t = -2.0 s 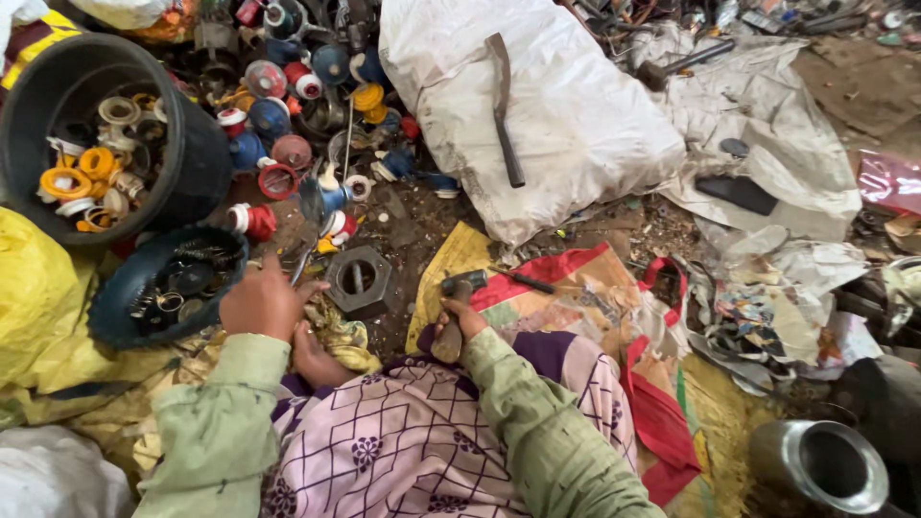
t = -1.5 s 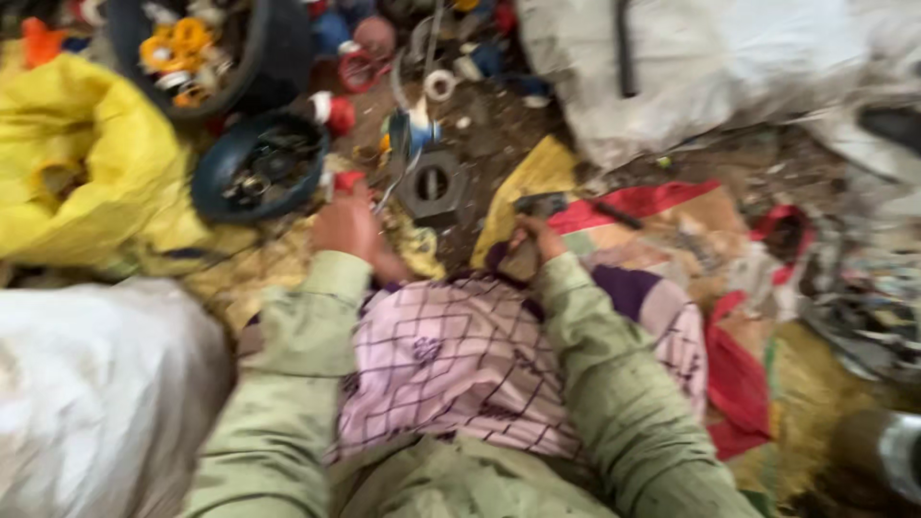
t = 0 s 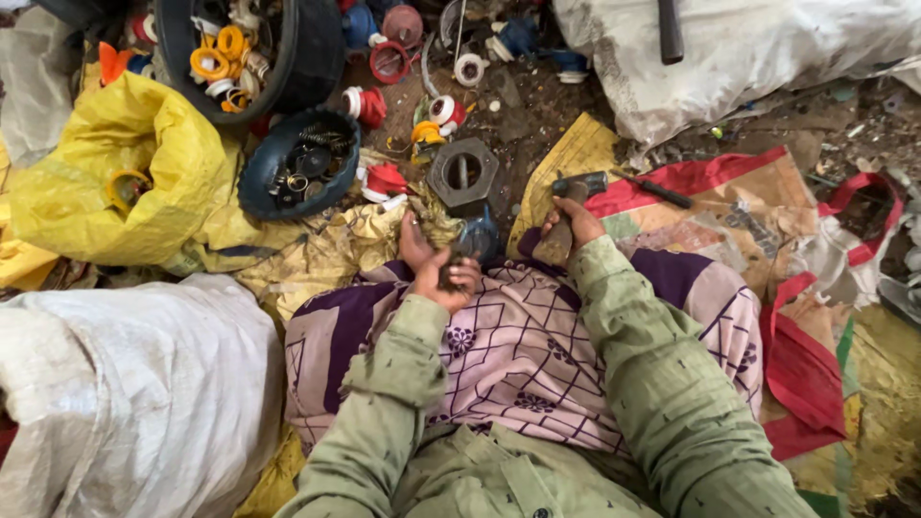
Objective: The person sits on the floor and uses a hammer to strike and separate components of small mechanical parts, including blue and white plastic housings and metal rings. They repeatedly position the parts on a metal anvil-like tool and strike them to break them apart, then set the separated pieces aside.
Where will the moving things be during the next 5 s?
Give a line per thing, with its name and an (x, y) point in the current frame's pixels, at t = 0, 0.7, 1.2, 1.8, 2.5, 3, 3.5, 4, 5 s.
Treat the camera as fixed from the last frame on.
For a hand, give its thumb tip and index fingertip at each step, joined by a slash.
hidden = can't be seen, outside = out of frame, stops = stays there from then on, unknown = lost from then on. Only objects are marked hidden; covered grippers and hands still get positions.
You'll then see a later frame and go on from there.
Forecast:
hammer with wooden handle: (568, 209) (565, 204) (561, 203) (562, 202) (558, 196) (501, 150) (471, 217) (468, 207) (460, 213)
metal pliers: (452, 265) (449, 253) (447, 247) (421, 237) (422, 223) (415, 229) (414, 234) (416, 236) (431, 246)
blue plastic housing: (478, 236) (481, 214) (465, 199) (438, 198) (446, 213) (452, 214) (452, 229) (453, 224) (462, 237)
left hand: (446, 235)/(480, 246) (434, 232)/(473, 231) (428, 227)/(466, 227) (434, 249)/(401, 204) (404, 221)/(397, 213) (389, 239)/(381, 237) (392, 239)/(382, 235) (392, 241)/(384, 235) (407, 257)/(399, 242)
right hand: (556, 196)/(557, 209) (554, 195)/(555, 207) (552, 195)/(553, 204) (552, 195)/(553, 205) (543, 198)/(544, 209) (509, 210)/(523, 195) (492, 241)/(525, 229) (474, 228)/(496, 214) (479, 235)/(510, 224)

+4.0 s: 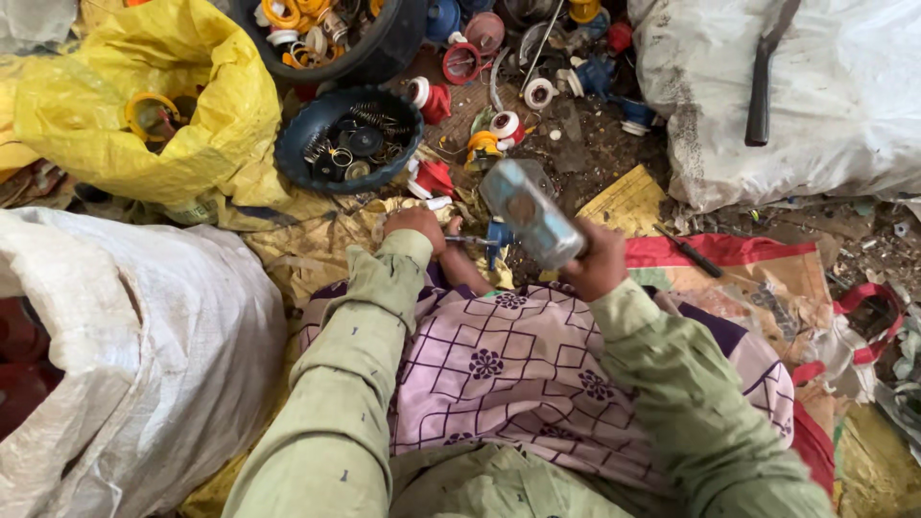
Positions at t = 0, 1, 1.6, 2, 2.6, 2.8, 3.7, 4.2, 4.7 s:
hammer with wooden handle: (541, 224) (513, 228) (673, 172) (692, 174) (564, 174) (615, 150) (614, 244) (631, 253) (657, 254)
metal pliers: (458, 239) (473, 252) (462, 251) (468, 237) (464, 241) (464, 248) (454, 277) (480, 233) (508, 286)
blue plastic housing: (498, 236) (506, 252) (503, 234) (505, 223) (502, 231) (500, 229) (513, 228) (521, 193) (553, 238)
left hand: (434, 238)/(425, 229) (447, 258)/(440, 240) (451, 255)/(431, 251) (447, 237)/(432, 236) (442, 249)/(431, 248) (441, 265)/(430, 264) (456, 282)/(420, 272) (459, 232)/(453, 216) (508, 309)/(482, 283)
right hand: (542, 247)/(560, 238) (525, 254)/(554, 250) (625, 210)/(633, 205) (626, 215)/(627, 214) (566, 219)/(589, 229) (601, 202)/(608, 216) (578, 253)/(615, 231) (582, 249)/(613, 235) (602, 227)/(585, 240)

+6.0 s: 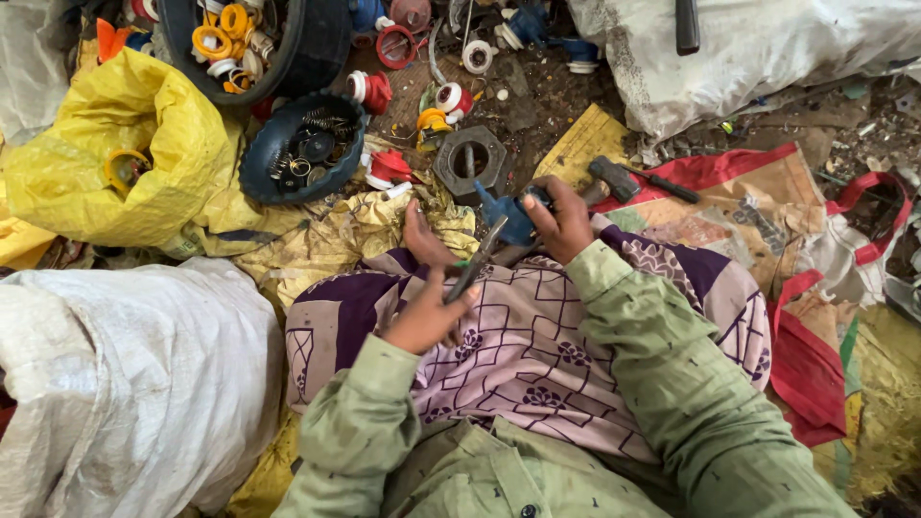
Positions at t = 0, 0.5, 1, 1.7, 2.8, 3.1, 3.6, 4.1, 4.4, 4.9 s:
hammer with wooden handle: (591, 194) (575, 198) (591, 183) (493, 159) (487, 152) (498, 140) (460, 184) (467, 195) (495, 164) (502, 145)
metal pliers: (473, 265) (431, 232) (427, 214) (434, 221) (420, 209) (421, 227) (430, 239) (424, 230) (425, 240) (433, 238)
blue plastic housing: (511, 216) (443, 191) (439, 179) (436, 186) (419, 176) (443, 194) (452, 208) (444, 207) (442, 206) (437, 192)
left hand: (476, 296)/(465, 282) (454, 262)/(437, 264) (441, 256)/(414, 231) (425, 243)/(405, 200) (428, 237)/(400, 199) (430, 250)/(398, 210) (432, 237)/(436, 263) (430, 239)/(437, 268) (442, 250)/(435, 259) (434, 271)/(417, 249)
right hand: (527, 200)/(530, 193) (570, 182)/(566, 189) (570, 179)/(564, 182) (502, 204)/(503, 147) (494, 200)/(500, 149) (496, 187)/(514, 132) (480, 218)/(471, 169) (490, 222)/(475, 173) (508, 200)/(512, 159) (511, 186)/(517, 140)

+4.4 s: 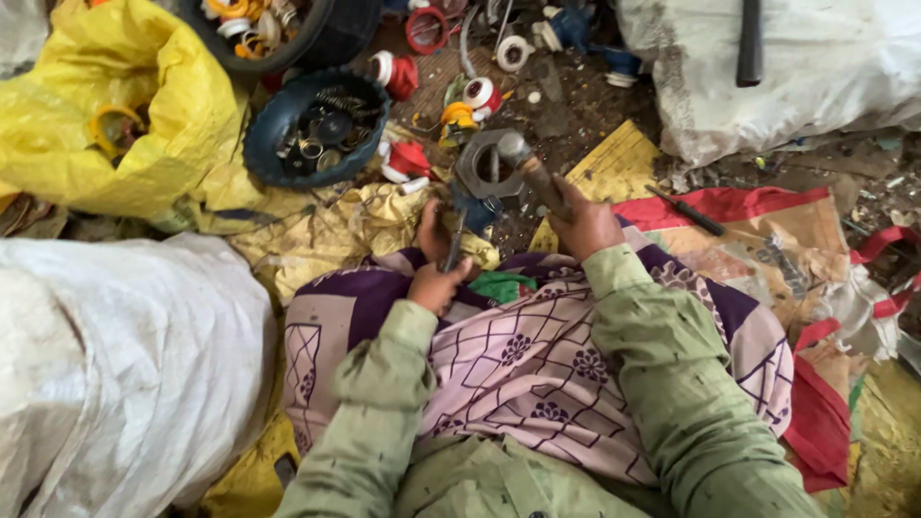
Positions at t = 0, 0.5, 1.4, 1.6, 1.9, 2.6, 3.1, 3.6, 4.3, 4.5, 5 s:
hammer with wooden handle: (532, 173) (543, 154) (610, 163) (646, 164) (662, 170) stops
metal pliers: (455, 245) (463, 243) (470, 249) (461, 258) (476, 269) (356, 274) (246, 198) (319, 215) (419, 240) stops
blue plastic housing: (475, 210) (472, 195) (496, 205) (493, 196) (514, 204) (350, 175) (148, 184) (148, 184) hidden hidden hidden
left hand: (471, 257)/(460, 264) (459, 277)/(443, 252) (463, 278)/(457, 233) (469, 290)/(443, 248) (485, 306)/(454, 260) (386, 311)/(378, 285) (226, 194)/(260, 191) (452, 281)/(432, 281) (565, 299)/(548, 311) (563, 291)/(545, 298) (452, 168)/(457, 181)
right hand: (549, 216)/(559, 173) (557, 203)/(570, 156) (607, 198)/(620, 180) (611, 198)/(630, 181) (571, 202)/(576, 202) (581, 218)/(582, 219) (584, 221)/(589, 220) (594, 204)/(597, 204) (561, 196)/(563, 191) (563, 241)/(564, 234) (537, 188)/(537, 174)

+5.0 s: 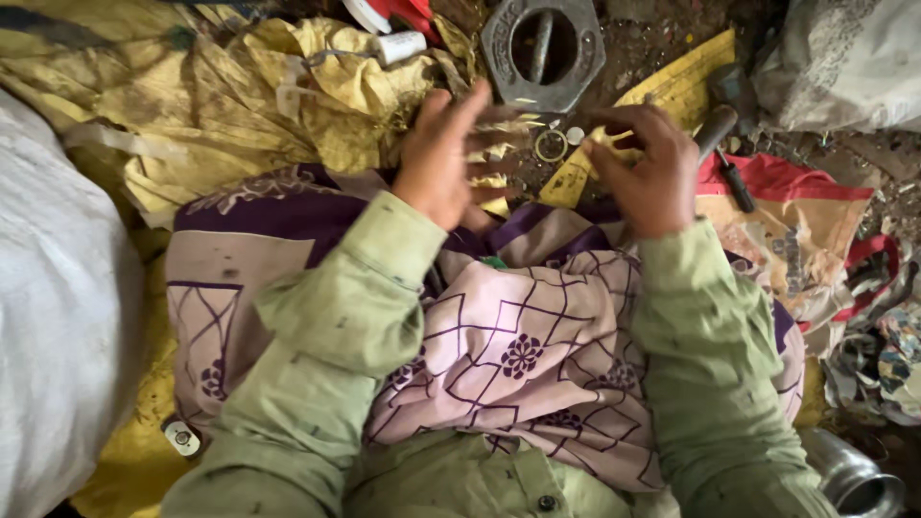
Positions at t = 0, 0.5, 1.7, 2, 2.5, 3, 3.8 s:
bunch of brass rings: (551, 145) (497, 146) (497, 143) (406, 79) outside stops
left hand: (483, 90)/(477, 106) (492, 110)/(483, 109) (478, 100)/(482, 99) outside (437, 24)/(453, 38) (435, 26)/(453, 39) (447, 27)/(464, 40)
right hand: (593, 152)/(600, 123) (554, 142)/(583, 120) (582, 119)/(600, 92) (574, 123)/(592, 101) (596, 112)/(606, 95) (664, 49)/(677, 33) outside

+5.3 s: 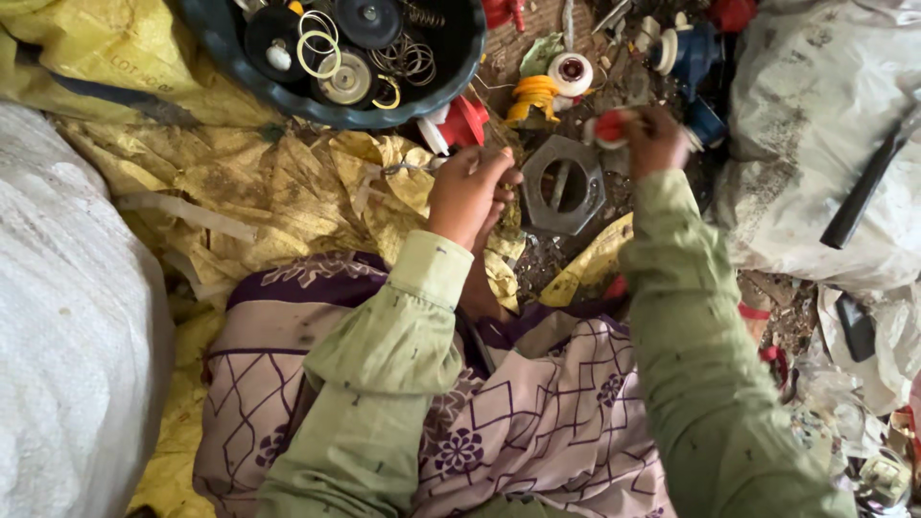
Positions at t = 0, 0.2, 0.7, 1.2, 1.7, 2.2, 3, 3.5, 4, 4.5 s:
hammer with wooden handle: (685, 247) (685, 247) (685, 247) (685, 247) (685, 247) (685, 247) (660, 256) (751, 214) (637, 226) (557, 214)
round white and red plastic part: (613, 128) (655, 177) (596, 253) (593, 253) (590, 250) (562, 190) (527, 203) (526, 188) (528, 185) (518, 184)
left hand: (506, 152)/(511, 161) (504, 156)/(506, 166) (589, 275)/(621, 224) (589, 252)/(581, 236) (581, 244)/(575, 235) (535, 203)/(536, 195) (499, 200)/(495, 197) (499, 195)/(489, 196) (500, 199)/(492, 203) (499, 199)/(493, 191)
right hand: (625, 112)/(634, 105) (694, 182)/(681, 170) (632, 248)/(615, 241) (624, 250)/(602, 265) (615, 253)/(599, 271) (647, 254)/(634, 258) (658, 248)/(649, 246) (668, 285)/(732, 245) (608, 287)/(660, 245) (555, 282)/(584, 223)

